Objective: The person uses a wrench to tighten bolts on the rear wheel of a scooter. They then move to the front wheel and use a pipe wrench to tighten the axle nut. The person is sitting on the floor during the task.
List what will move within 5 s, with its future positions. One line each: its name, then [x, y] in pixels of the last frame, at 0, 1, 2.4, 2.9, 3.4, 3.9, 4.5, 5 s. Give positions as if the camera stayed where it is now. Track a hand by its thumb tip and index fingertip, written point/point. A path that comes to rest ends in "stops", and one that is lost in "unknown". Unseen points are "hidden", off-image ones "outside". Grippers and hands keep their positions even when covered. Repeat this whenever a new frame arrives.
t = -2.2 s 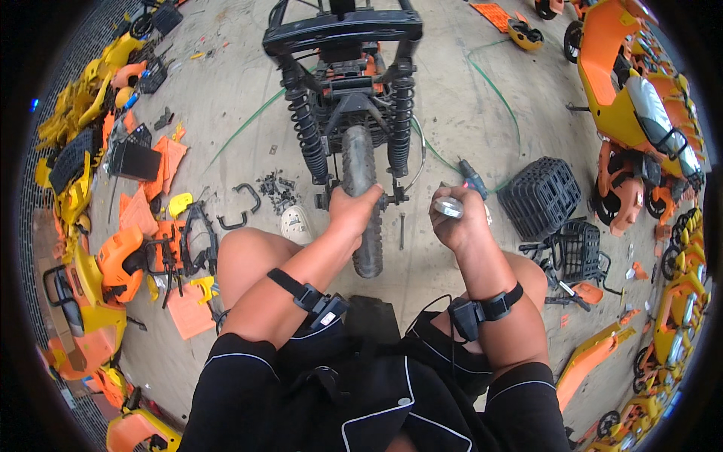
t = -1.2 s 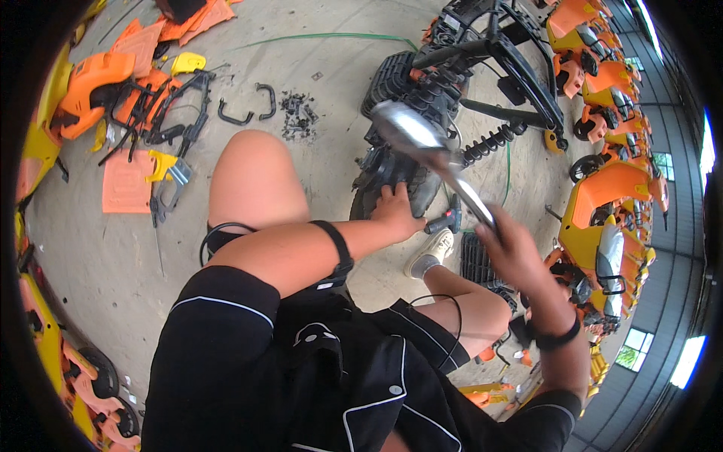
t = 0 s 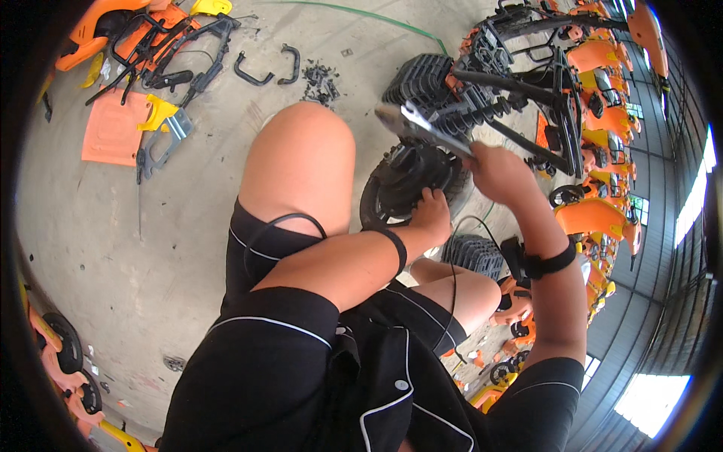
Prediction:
large silver adjustable wrench: [435, 134] [433, 166] [405, 126] [524, 224] [472, 234] [484, 226] [491, 228] [551, 245]
left hand: [448, 220]/[437, 194] [434, 223]/[427, 206] [434, 232]/[427, 209] [438, 231]/[428, 194] [435, 219]/[425, 181] [437, 219]/[433, 184] [431, 218]/[424, 179] [446, 210]/[440, 169]
right hand: [469, 161]/[478, 158] [473, 186]/[478, 180] [445, 170]/[458, 167] [509, 216]/[500, 220] [479, 214]/[480, 220] [492, 207]/[491, 210] [496, 211]/[494, 212] [556, 237]/[553, 230]

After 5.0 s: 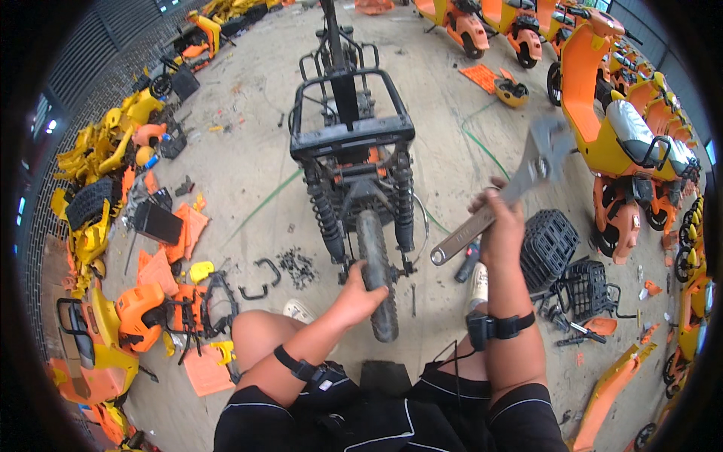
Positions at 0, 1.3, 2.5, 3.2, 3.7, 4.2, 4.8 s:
large silver adjustable wrench: [506, 197] [452, 256] [462, 227] [463, 247] [458, 243] [452, 253] [415, 266]
left hand: [386, 288]/[362, 262] [408, 299]/[405, 284] [387, 288]/[378, 282] [388, 288]/[377, 294] [385, 279]/[389, 286] [404, 320]/[412, 303] [396, 316]/[410, 296]
right hand: [496, 187]/[492, 182] [465, 224]/[462, 229] [499, 207]/[479, 197] [497, 208]/[489, 205] [498, 206]/[487, 208] [483, 208]/[464, 213] [430, 225]/[411, 228]

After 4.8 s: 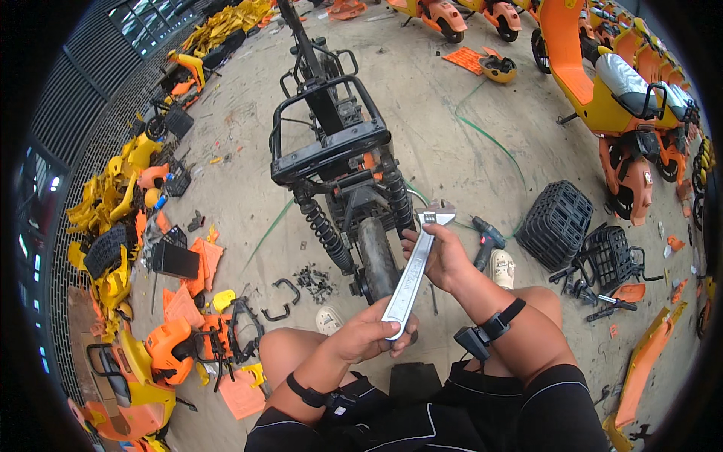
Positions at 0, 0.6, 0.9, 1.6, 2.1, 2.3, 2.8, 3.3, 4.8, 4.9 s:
large silver adjustable wrench: [416, 269] [402, 259] [409, 260] [397, 247] [402, 252] [409, 257] [413, 257] [440, 227] [442, 237] [445, 236]
left hand: [398, 324]/[413, 301] [399, 347]/[406, 307] [407, 358]/[411, 319] [422, 339]/[414, 310] [427, 337]/[420, 314] [428, 341]/[423, 322] [427, 339]/[426, 311] [410, 313]/[406, 296] [365, 291]/[370, 276] [366, 290]/[372, 274]
right hand: [427, 225]/[410, 230] [406, 250]/[394, 232] [409, 233]/[398, 230] [381, 246]/[385, 232] [386, 252]/[392, 242] [394, 250]/[397, 244] [399, 244]/[401, 241] [438, 205]/[440, 203] [452, 214]/[446, 218] [453, 213]/[447, 218]

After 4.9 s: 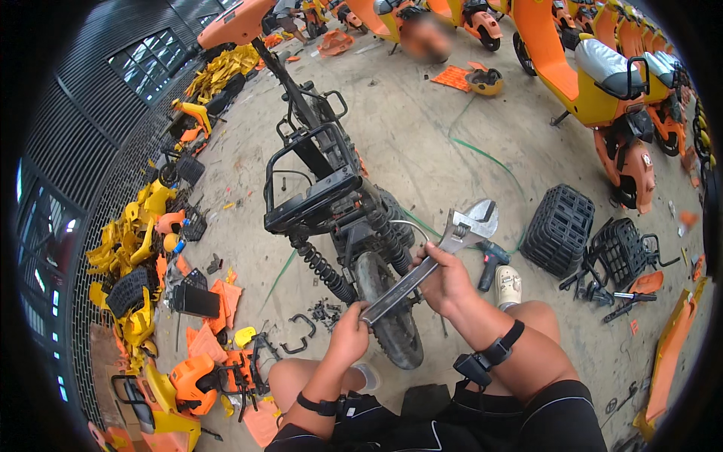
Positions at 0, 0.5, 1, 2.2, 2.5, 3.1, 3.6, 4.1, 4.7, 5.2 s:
large silver adjustable wrench: [428, 264] [428, 259] [423, 265] [401, 285] [411, 288] [434, 279] [430, 281] [415, 291] [404, 292] [434, 264]
left hand: [362, 320]/[367, 305] [364, 320]/[366, 305] [366, 318]/[363, 305] [327, 333]/[339, 317] [340, 322]/[360, 305] [355, 339]/[383, 319] [333, 329]/[365, 292] [331, 331]/[354, 293] [323, 329]/[331, 299] [311, 307]/[341, 278]
right hand: [429, 243]/[426, 248] [431, 238]/[431, 238] [432, 235]/[433, 234] [412, 253]/[406, 262] [424, 258]/[418, 264] [443, 241]/[440, 244] [443, 245]/[440, 250] [430, 256]/[425, 262] [426, 253]/[417, 264] [452, 228]/[446, 235]

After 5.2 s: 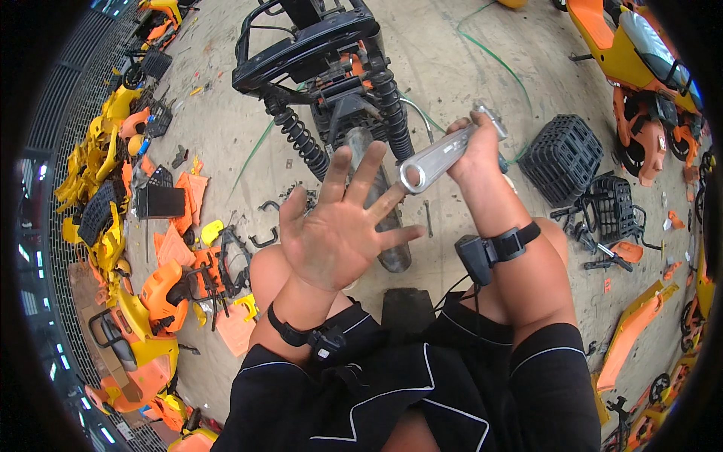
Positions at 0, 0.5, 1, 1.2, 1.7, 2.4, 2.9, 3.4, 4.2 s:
large silver adjustable wrench: [447, 150] [461, 147] [426, 180] [423, 186] [424, 190] [431, 183] [451, 161] [463, 155] [425, 212]
left hand: [295, 189]/[347, 143] [327, 179]/[405, 167] [362, 217]/[438, 182] [394, 239]/[448, 186] [372, 228]/[444, 192] [365, 259]/[444, 212] [363, 189]/[386, 201] [334, 155]/[333, 139] [370, 200]/[344, 159]
right hand: [475, 113]/[467, 119] [482, 115]/[474, 121] [435, 133]/[431, 143] [424, 144]/[422, 150] [426, 149]/[423, 153] [441, 137]/[437, 139] [458, 132]/[452, 134] [460, 148]/[451, 147] [390, 173]/[385, 192]

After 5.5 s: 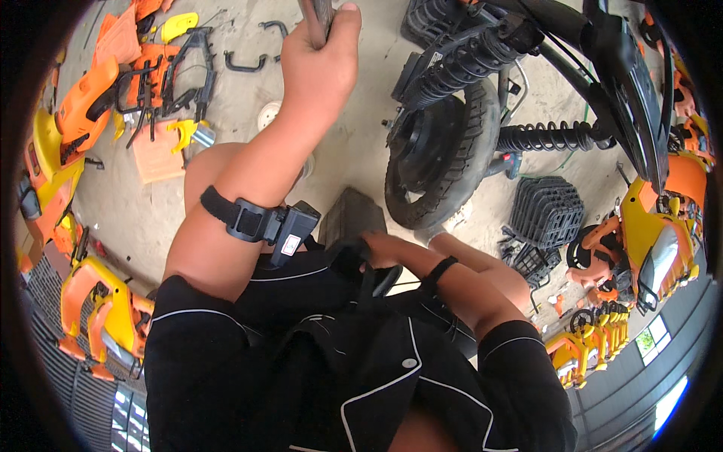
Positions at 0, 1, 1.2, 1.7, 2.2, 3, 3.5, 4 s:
large silver adjustable wrench: [317, 17] [41, 246] [67, 203] [52, 134] hidden hidden hidden hidden
left hand: [351, 9]/[347, 42] [42, 231]/[51, 241] [71, 214]/[79, 225] [60, 133]/[62, 144] unknown

